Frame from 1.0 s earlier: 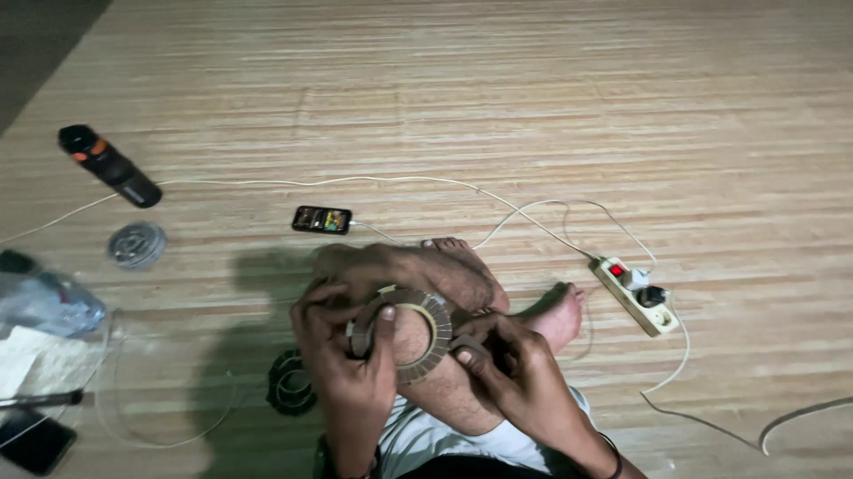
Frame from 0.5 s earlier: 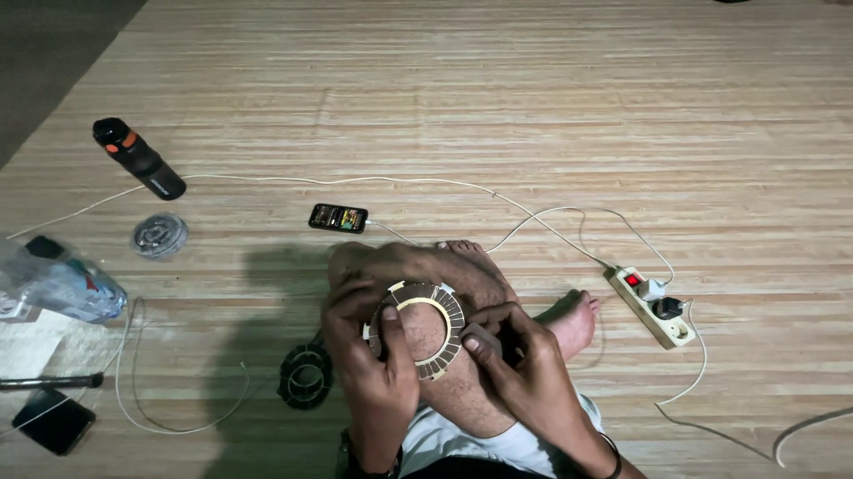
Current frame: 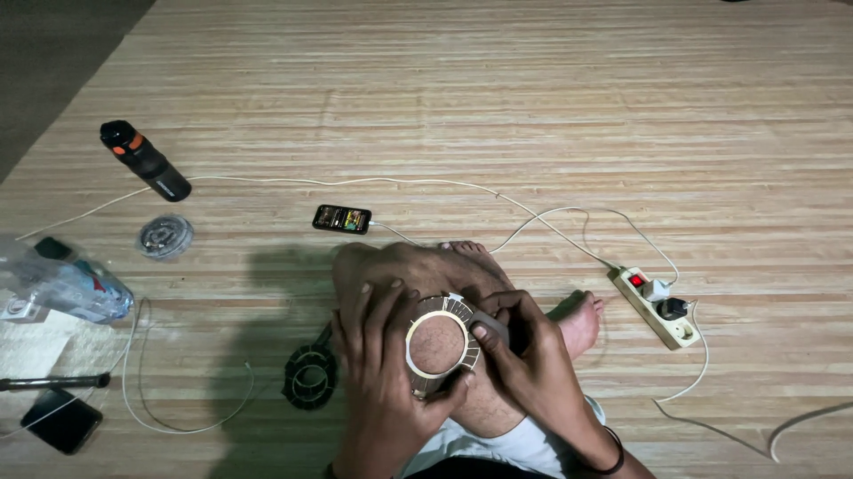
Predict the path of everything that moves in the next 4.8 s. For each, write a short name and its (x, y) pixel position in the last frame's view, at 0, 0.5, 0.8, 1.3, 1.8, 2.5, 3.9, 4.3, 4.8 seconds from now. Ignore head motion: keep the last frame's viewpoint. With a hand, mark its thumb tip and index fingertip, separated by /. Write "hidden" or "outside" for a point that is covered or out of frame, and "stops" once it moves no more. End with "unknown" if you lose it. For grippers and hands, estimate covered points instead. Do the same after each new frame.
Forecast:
ring-shaped clutch friction plate: (437, 343) (435, 343) (439, 342) (432, 337) (437, 346) (436, 347) (417, 352) stops
small brown piece of sandpaper: (490, 327) (487, 331) (502, 332) (491, 341) (496, 359) hidden hidden hidden hidden
left hand: (472, 375)/(412, 298) (476, 373)/(407, 307) (483, 363)/(407, 309) (470, 347)/(405, 299) (472, 383)/(406, 304) (472, 384)/(425, 298) (444, 388)/(407, 301) (445, 388)/(407, 302) (452, 387)/(410, 306)
right hand: (476, 333)/(480, 312) (496, 338)/(495, 350) (508, 347)/(496, 331) (497, 352)/(487, 330) (489, 367)/(486, 331) (484, 404)/(478, 345) (458, 361)/(429, 313) (466, 357)/(430, 304) (483, 390)/(449, 337)

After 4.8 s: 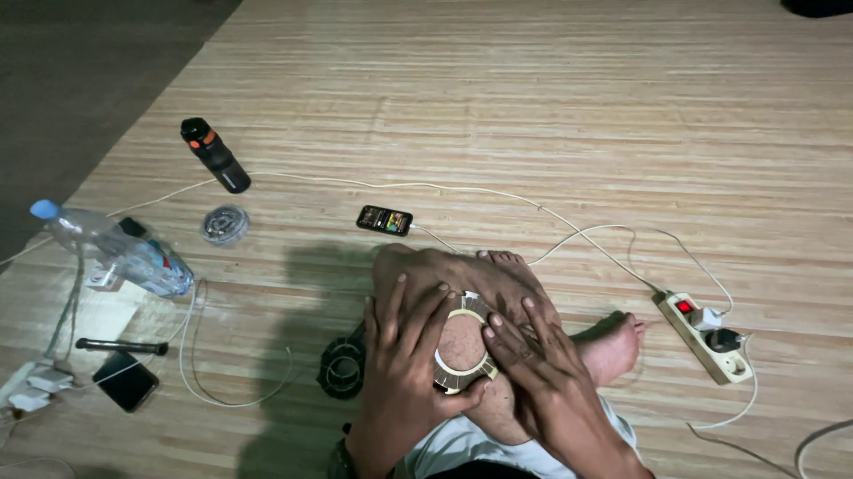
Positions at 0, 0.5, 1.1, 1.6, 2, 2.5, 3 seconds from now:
right hand: (517, 388)/(487, 332) (493, 346)/(458, 293) (502, 361)/(469, 312) (509, 384)/(481, 335) (490, 350)/(454, 298) (516, 392)/(484, 338) (532, 332)/(505, 313)

